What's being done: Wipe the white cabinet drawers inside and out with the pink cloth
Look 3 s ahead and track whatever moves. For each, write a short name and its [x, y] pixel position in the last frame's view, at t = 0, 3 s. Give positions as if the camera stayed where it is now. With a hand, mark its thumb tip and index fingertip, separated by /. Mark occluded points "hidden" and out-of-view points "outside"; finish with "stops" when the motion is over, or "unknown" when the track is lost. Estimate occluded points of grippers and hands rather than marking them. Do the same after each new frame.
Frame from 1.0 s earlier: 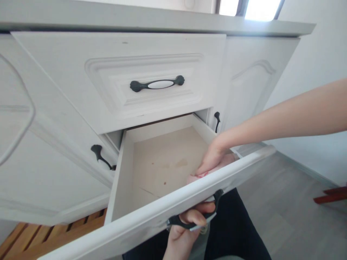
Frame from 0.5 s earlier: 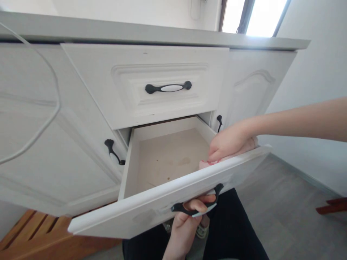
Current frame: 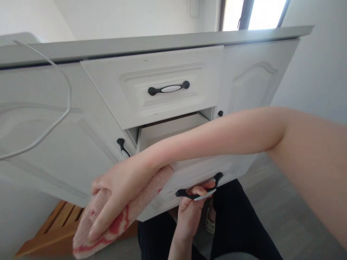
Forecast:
pink patterned cloth: [117, 215] [266, 150]
white drawer with black handle: [187, 173] [182, 150]
left hand: [204, 191]/[204, 197] [186, 165]/[184, 166]
right hand: [96, 246]/[104, 211] [260, 149]/[273, 136]

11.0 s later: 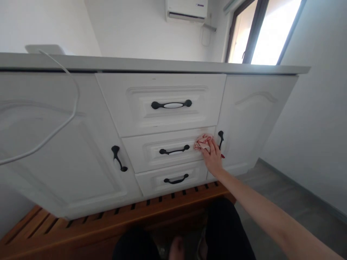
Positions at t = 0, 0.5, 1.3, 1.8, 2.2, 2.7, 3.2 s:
pink patterned cloth: [203, 143] [213, 177] [175, 218] [154, 177] [148, 194] [144, 194] [151, 175]
white drawer with black handle: [175, 178] [176, 178] [182, 205] [182, 218] [182, 224] [185, 220] [180, 221]
right hand: [204, 152]/[201, 147] [215, 188]/[211, 179] [189, 228]/[175, 228] [152, 175]/[147, 172] [144, 194]/[140, 186] [149, 200]/[143, 204] [154, 173]/[153, 175]

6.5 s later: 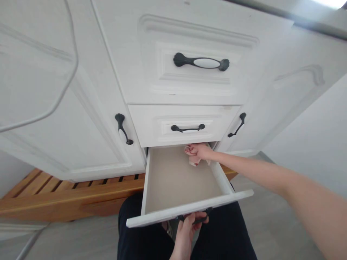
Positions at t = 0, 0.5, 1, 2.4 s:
pink patterned cloth: [194, 155] [186, 156] [160, 157] [166, 168]
right hand: [195, 157]/[191, 156] [184, 155]/[182, 149] [154, 154]/[155, 155] [171, 173]/[162, 171]

